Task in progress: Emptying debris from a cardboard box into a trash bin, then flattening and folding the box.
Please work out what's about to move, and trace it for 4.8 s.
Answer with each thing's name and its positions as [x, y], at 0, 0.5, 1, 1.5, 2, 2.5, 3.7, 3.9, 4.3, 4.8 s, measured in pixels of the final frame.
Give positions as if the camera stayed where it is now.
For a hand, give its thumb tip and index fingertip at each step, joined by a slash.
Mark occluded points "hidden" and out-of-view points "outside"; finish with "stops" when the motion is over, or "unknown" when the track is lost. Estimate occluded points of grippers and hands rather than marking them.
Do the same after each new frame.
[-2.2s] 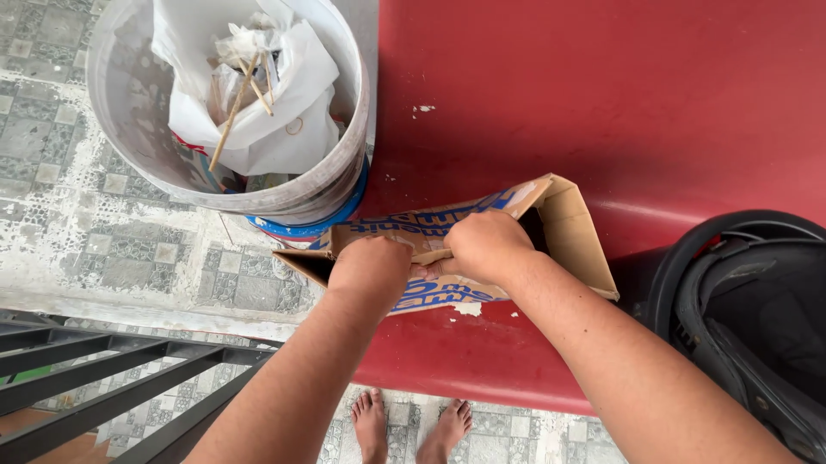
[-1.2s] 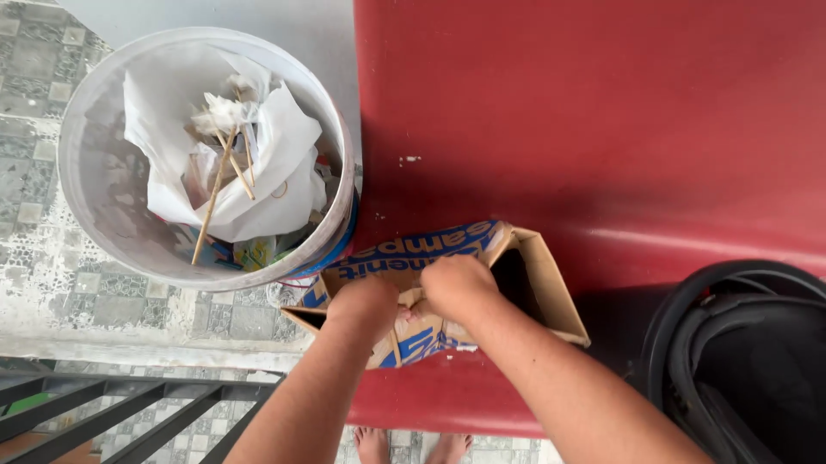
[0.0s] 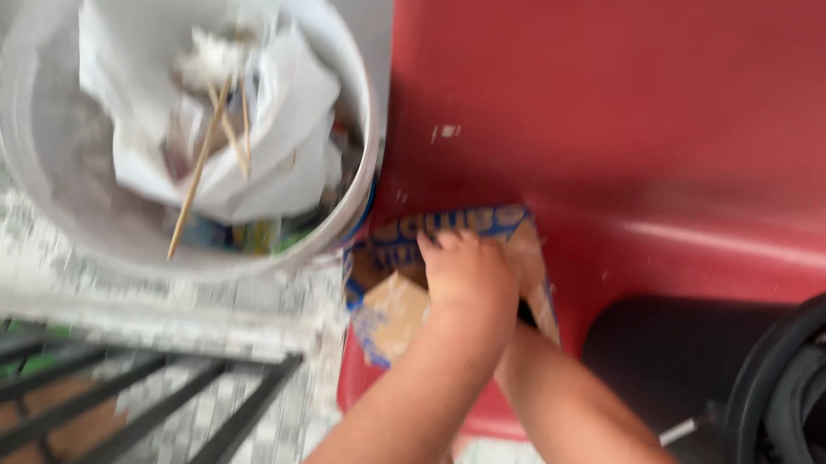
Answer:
brown cardboard box with blue lettering: [449, 284] [459, 288] [457, 298] [458, 316] [453, 305] [447, 306] [448, 304] [446, 301] [446, 283] [437, 306]
left hand: [488, 274]/[464, 249] [455, 322]/[385, 252] [449, 311]/[395, 245] [447, 315]/[398, 251] [420, 290]/[401, 241] [385, 307]/[386, 249] [419, 344]/[394, 298] [411, 342]/[391, 295] [412, 320]/[388, 280] [405, 324]/[388, 285]
right hand: [426, 270]/[423, 254] [413, 302]/[410, 276] [454, 361]/[450, 325] [553, 296]/[561, 245] [419, 303]/[428, 257] [415, 281]/[413, 250] [401, 265]/[411, 232] [399, 266]/[408, 233] [401, 252]/[411, 219] [426, 266]/[435, 230]

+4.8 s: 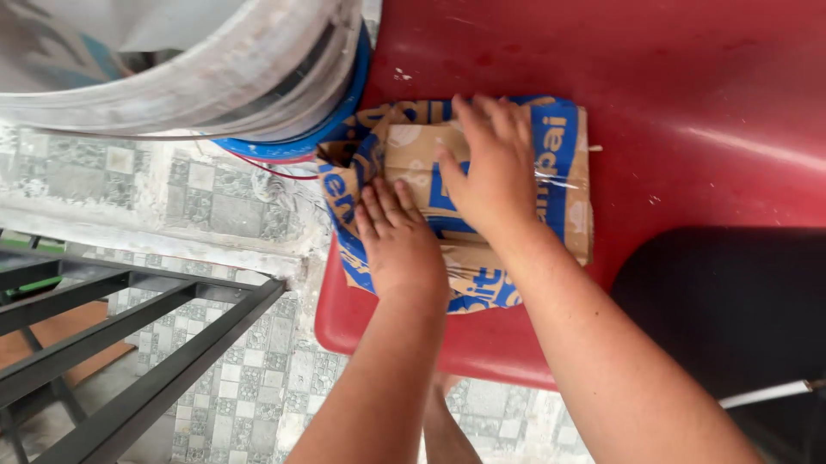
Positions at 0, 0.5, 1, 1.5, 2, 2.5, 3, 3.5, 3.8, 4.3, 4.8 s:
brown cardboard box with blue lettering: [456, 201] [457, 192] [459, 191] [461, 184] [465, 186] [460, 184] [455, 162] [460, 150] [461, 146] [469, 137] [479, 127]
left hand: [414, 226]/[394, 175] [414, 235]/[394, 170] [439, 251]/[398, 170] [440, 247]/[411, 163] [441, 244]/[411, 155] [447, 243]/[413, 152] [415, 179]/[406, 141] [413, 170]/[411, 134] [415, 159]/[413, 134] unknown
right hand: [445, 147]/[460, 93] [524, 98]/[587, 67] [520, 82]/[566, 108] [511, 78]/[568, 87] [521, 76]/[584, 68] [528, 81]/[581, 68] [515, 70]/[572, 54] [525, 55]/[581, 36] [534, 57]/[583, 44] [390, 10]/outside [356, 105]/[382, 11]

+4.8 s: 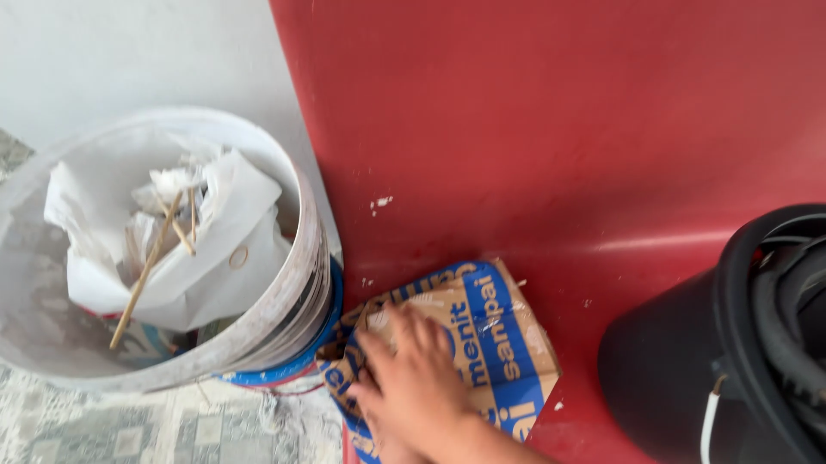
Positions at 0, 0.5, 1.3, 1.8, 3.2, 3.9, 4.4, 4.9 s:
brown cardboard box with blue lettering: [441, 367] [435, 390] [429, 387] [444, 385] [429, 407] [434, 393] [435, 400] [435, 402]
left hand: [420, 447]/[397, 417] [431, 438]/[391, 374] [439, 446]/[392, 377] [437, 443]/[397, 381] [433, 441]/[394, 380] [436, 433]/[399, 376] [438, 443]/[400, 380] [440, 443]/[399, 379]
right hand: [351, 395]/[357, 333] [420, 375]/[433, 326] [427, 383]/[430, 296] [450, 320]/[494, 278] [464, 400]/[469, 392] [473, 394]/[472, 337] [460, 395]/[482, 342] [465, 397]/[459, 321]

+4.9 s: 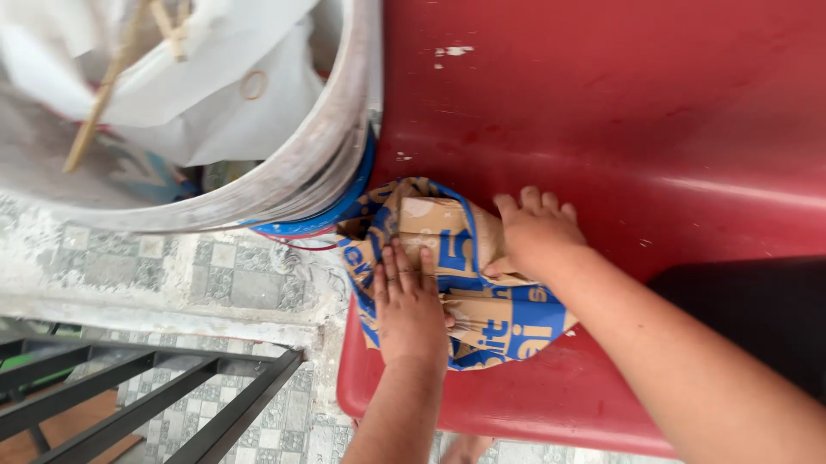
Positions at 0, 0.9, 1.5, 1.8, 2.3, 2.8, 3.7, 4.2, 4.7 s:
brown cardboard box with blue lettering: [454, 275] [455, 269] [454, 272] [458, 270] [444, 257] [451, 258] [447, 256] [455, 254] [466, 255]
left hand: [448, 313]/[421, 243] [428, 303]/[397, 255] [401, 249]/[370, 235] [388, 226]/[351, 196] [397, 204]/[359, 178] [446, 230]/[358, 181] [434, 268]/[375, 186] [423, 259]/[372, 184] [430, 261]/[373, 186]
right hand: [488, 278]/[504, 198] [462, 260]/[415, 243] [470, 264]/[417, 245] [464, 260]/[417, 245] [461, 248]/[413, 232] [469, 249]/[443, 229] [466, 238]/[429, 219] [551, 263]/[548, 216] [622, 275]/[641, 253]

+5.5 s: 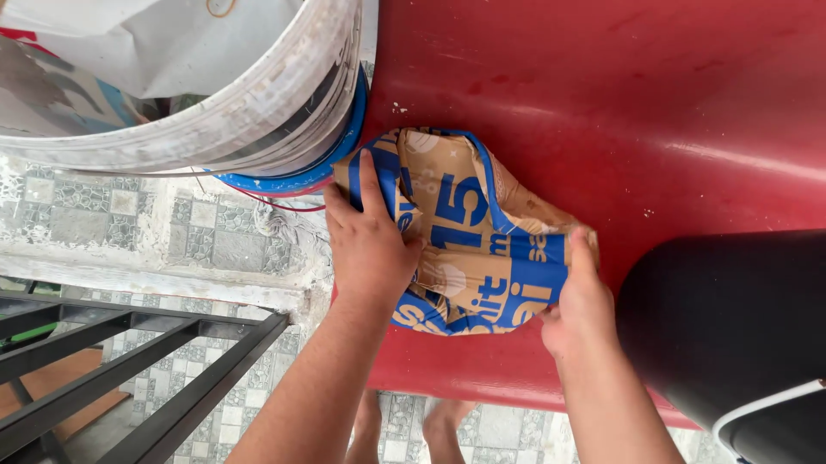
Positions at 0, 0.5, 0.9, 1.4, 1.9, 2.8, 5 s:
brown cardboard box with blue lettering: [462, 235] [485, 206] [477, 208] [476, 201] [469, 201] [490, 208] outside
left hand: [422, 244]/[361, 156] [444, 230]/[371, 170] [429, 224]/[380, 174] [447, 218]/[382, 171] [442, 214]/[383, 172] [462, 221]/[393, 151] outside
right hand: [580, 233]/[558, 243] [562, 196]/[573, 186] [557, 225]/[570, 206] [499, 255]/[568, 217] [529, 248]/[539, 230] [512, 250]/[575, 195] outside

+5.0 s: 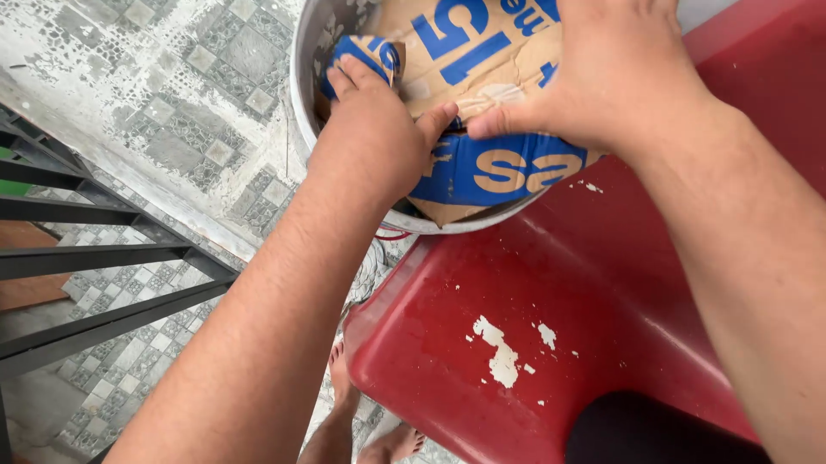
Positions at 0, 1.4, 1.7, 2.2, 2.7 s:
brown cardboard box with blue lettering: [467, 90] [439, 88] [436, 92] [441, 99] [444, 105]
left hand: [446, 118]/[340, 65] [408, 127]/[392, 72] [414, 126]/[397, 101] [425, 131]/[408, 124] [426, 133]/[411, 128]
right hand: [474, 127]/outside [454, 156]/[461, 86] [454, 154]/[457, 89] [464, 163]/[464, 102] [467, 165]/[463, 100]

